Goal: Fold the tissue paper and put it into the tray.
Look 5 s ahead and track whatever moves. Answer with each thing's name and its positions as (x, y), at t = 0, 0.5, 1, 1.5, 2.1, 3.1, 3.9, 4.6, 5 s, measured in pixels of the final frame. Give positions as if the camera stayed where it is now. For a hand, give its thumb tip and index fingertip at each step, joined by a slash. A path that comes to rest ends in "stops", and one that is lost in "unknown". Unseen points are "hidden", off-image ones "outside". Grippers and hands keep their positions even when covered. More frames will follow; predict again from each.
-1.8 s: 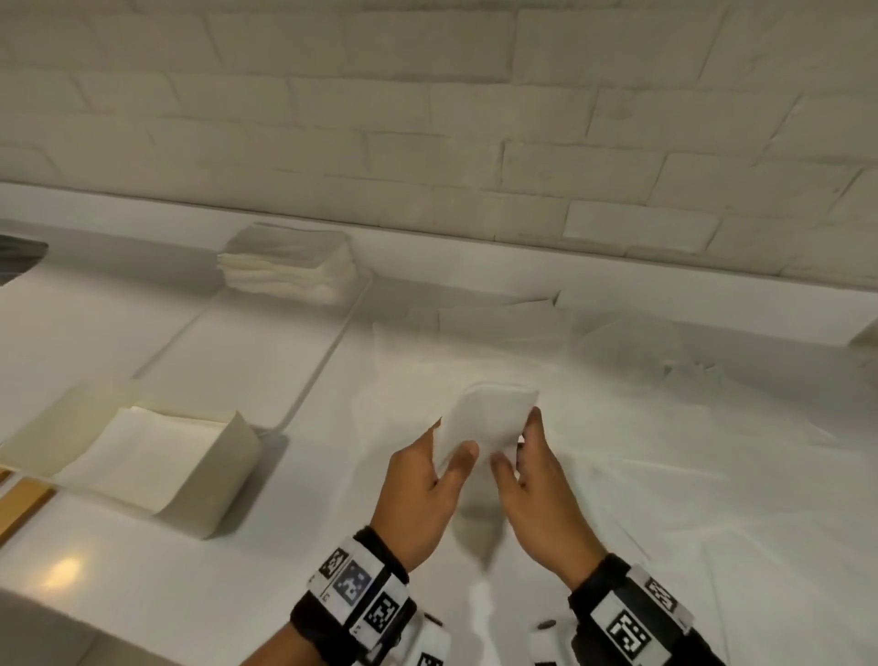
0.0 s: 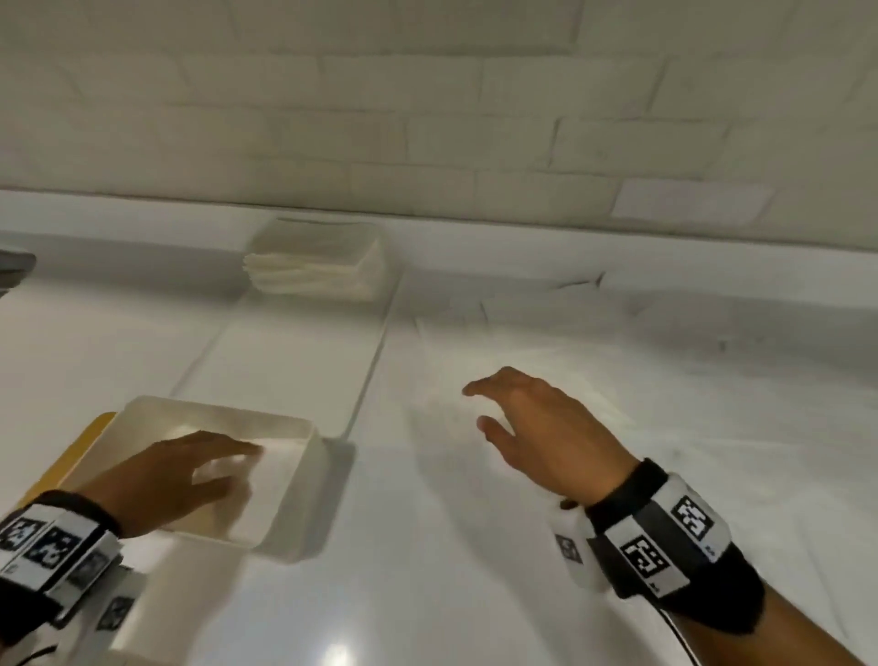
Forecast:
white tissue paper bunch: hidden (713, 511) outside (854, 440) outside outside outside (870, 578) outside
left hand: (227, 498)/(256, 460) (624, 437)/(627, 424) (815, 415)/(802, 411) (751, 407)/(759, 407) (838, 439)/(829, 425) outside (872, 437)/outside (817, 561)/(770, 523) (840, 474)/outside
right hand: (480, 414)/(461, 381) (704, 502)/(692, 496) outside/(862, 448) outside outside outside outside outside outside

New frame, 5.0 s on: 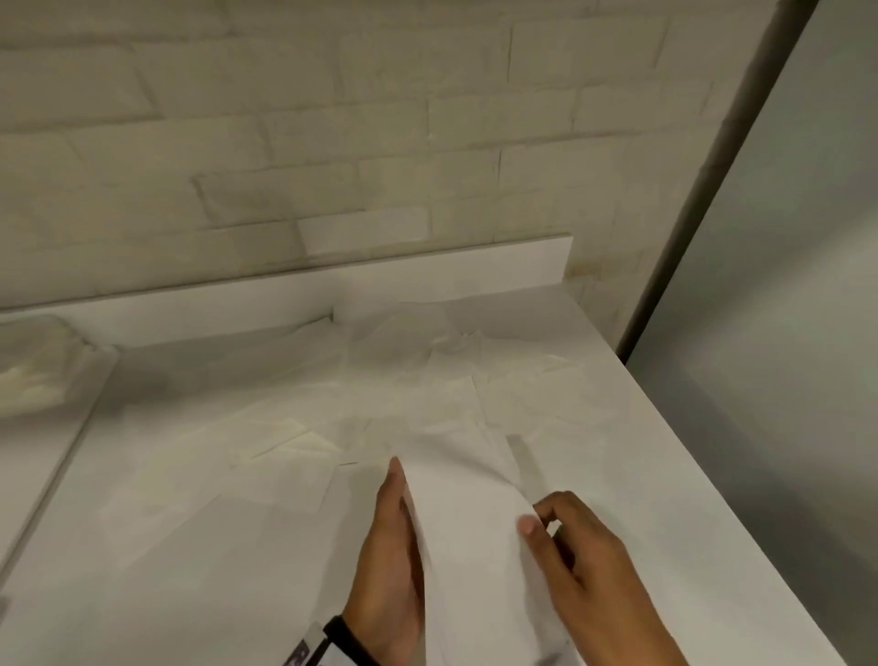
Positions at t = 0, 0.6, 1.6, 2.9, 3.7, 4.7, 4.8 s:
white tissue paper bunch: (473, 549) (330, 587) (245, 442) outside outside stops
left hand: (412, 461)/(487, 473) (327, 558)/(337, 520) (235, 485)/(242, 445) outside outside (242, 432)/(254, 428) (235, 433)/(257, 426)
right hand: (523, 521)/(534, 550) (369, 558)/(364, 525) (272, 470)/(256, 439) outside (411, 454)/(409, 415) (438, 457)/(434, 455) (435, 452)/(433, 458)

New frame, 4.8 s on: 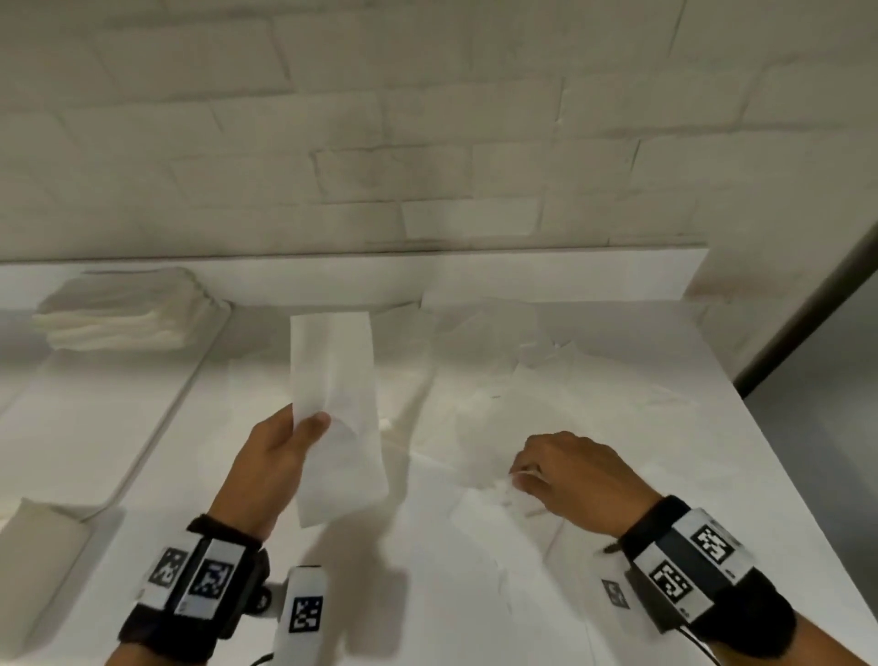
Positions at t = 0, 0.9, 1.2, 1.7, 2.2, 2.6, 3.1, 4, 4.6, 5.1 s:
white tissue paper bunch: (338, 415) (436, 387) (411, 376) (474, 433) (467, 460) (447, 452) (434, 466) outside outside hidden
left hand: (321, 413)/(340, 409) (413, 384)/(415, 380) (387, 381)/(396, 356) (471, 411)/(476, 398) (446, 453)/(463, 432) (425, 493)/(430, 427) (428, 500)/(425, 469) outside outside (15, 436)/(28, 420)
right hand: (513, 472)/(509, 476) (548, 543)/(511, 496) (532, 489)/(518, 490) (532, 375)/(490, 375) (484, 472)/(477, 423) (471, 477)/(457, 431) (460, 511)/(442, 470) outside outside (449, 435)/(455, 418)

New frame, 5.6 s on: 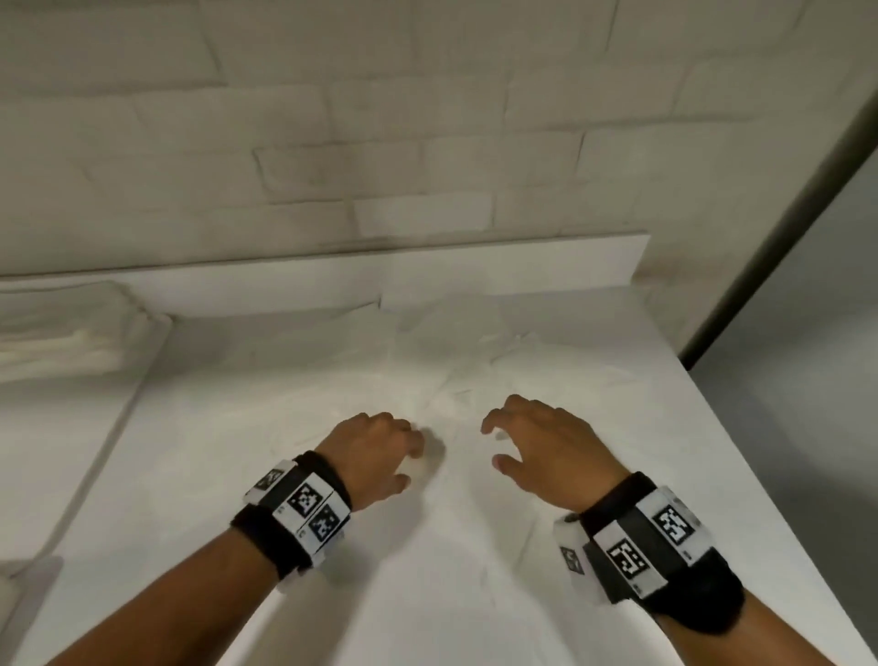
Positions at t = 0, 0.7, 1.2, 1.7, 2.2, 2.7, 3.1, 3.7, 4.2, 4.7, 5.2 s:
white tissue paper bunch: hidden (350, 365) (480, 422) (323, 372) (326, 405) (422, 442) (436, 394) (441, 416) (432, 449) (441, 450) (439, 427)
left hand: (418, 468)/(427, 442) (320, 333)/(325, 340) (472, 367)/(489, 361) (333, 367)/(357, 363) (337, 399)/(354, 396) (417, 457)/(421, 441) (399, 373)/(395, 396) (395, 403)/(399, 404) (422, 415)/(443, 408) (365, 403)/(390, 408) (429, 436)/(443, 412)
right hand: (489, 452)/(477, 423) (535, 403)/(528, 414) (509, 380)/(521, 374) (512, 527)/(506, 528) (516, 527)/(509, 539) (521, 345)/(514, 344) (537, 328)/(550, 331) (491, 358)/(507, 358) (458, 386)/(449, 373) (481, 394)/(462, 381) (497, 354)/(496, 342)

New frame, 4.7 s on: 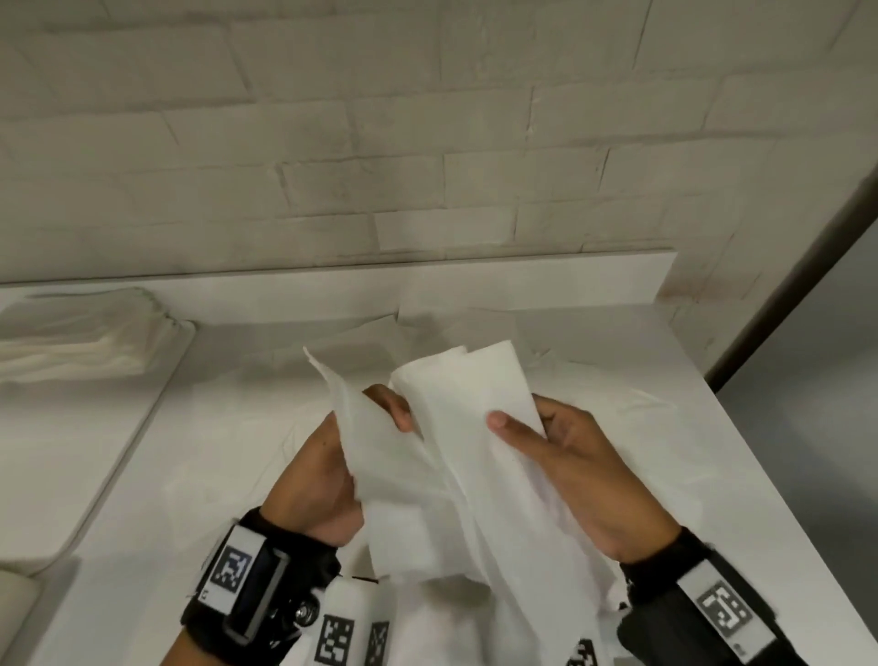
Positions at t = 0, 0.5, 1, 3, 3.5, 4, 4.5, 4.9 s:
white tissue paper bunch: (453, 474) (451, 450) (479, 426) outside outside hidden hidden hidden
white tissue paper bunch: hidden hidden hidden hidden hidden hidden (654, 474) (520, 464)
left hand: (374, 427)/(401, 431) (439, 465)/(455, 437) (462, 433)/(437, 365) outside outside (289, 440)/(295, 425) (670, 478)/(661, 452) (526, 456)/(511, 451)
right hand: (496, 417)/(476, 403) (513, 377)/(512, 364) (507, 433)/(494, 408) outside outside (623, 544)/(604, 508) (690, 457)/(663, 448) (616, 480)/(607, 438)

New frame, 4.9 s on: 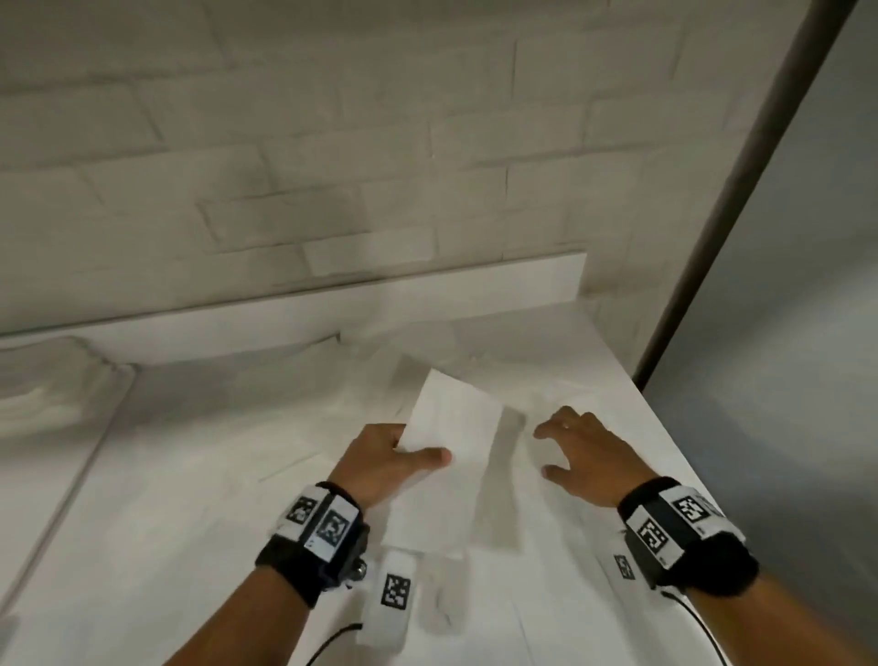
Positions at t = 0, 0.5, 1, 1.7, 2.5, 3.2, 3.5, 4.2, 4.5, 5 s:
white tissue paper bunch: (446, 460) (465, 452) (442, 435) (436, 517) (459, 504) (403, 428) (394, 451) (30, 479) outside outside
left hand: (449, 452)/(438, 449) (459, 472)/(439, 443) (453, 428)/(461, 400) (408, 486)/(426, 454) (450, 501)/(432, 429) (375, 448)/(386, 415) (394, 483)/(392, 457) (38, 485)/(47, 459) outside outside
right hand: (540, 464)/(532, 427) (545, 421)/(545, 421) (577, 360)/(559, 356) (575, 557)/(588, 539) (486, 479)/(481, 440) (419, 444)/(410, 414) (427, 493)/(411, 463) (119, 502)/(94, 506) outside outside

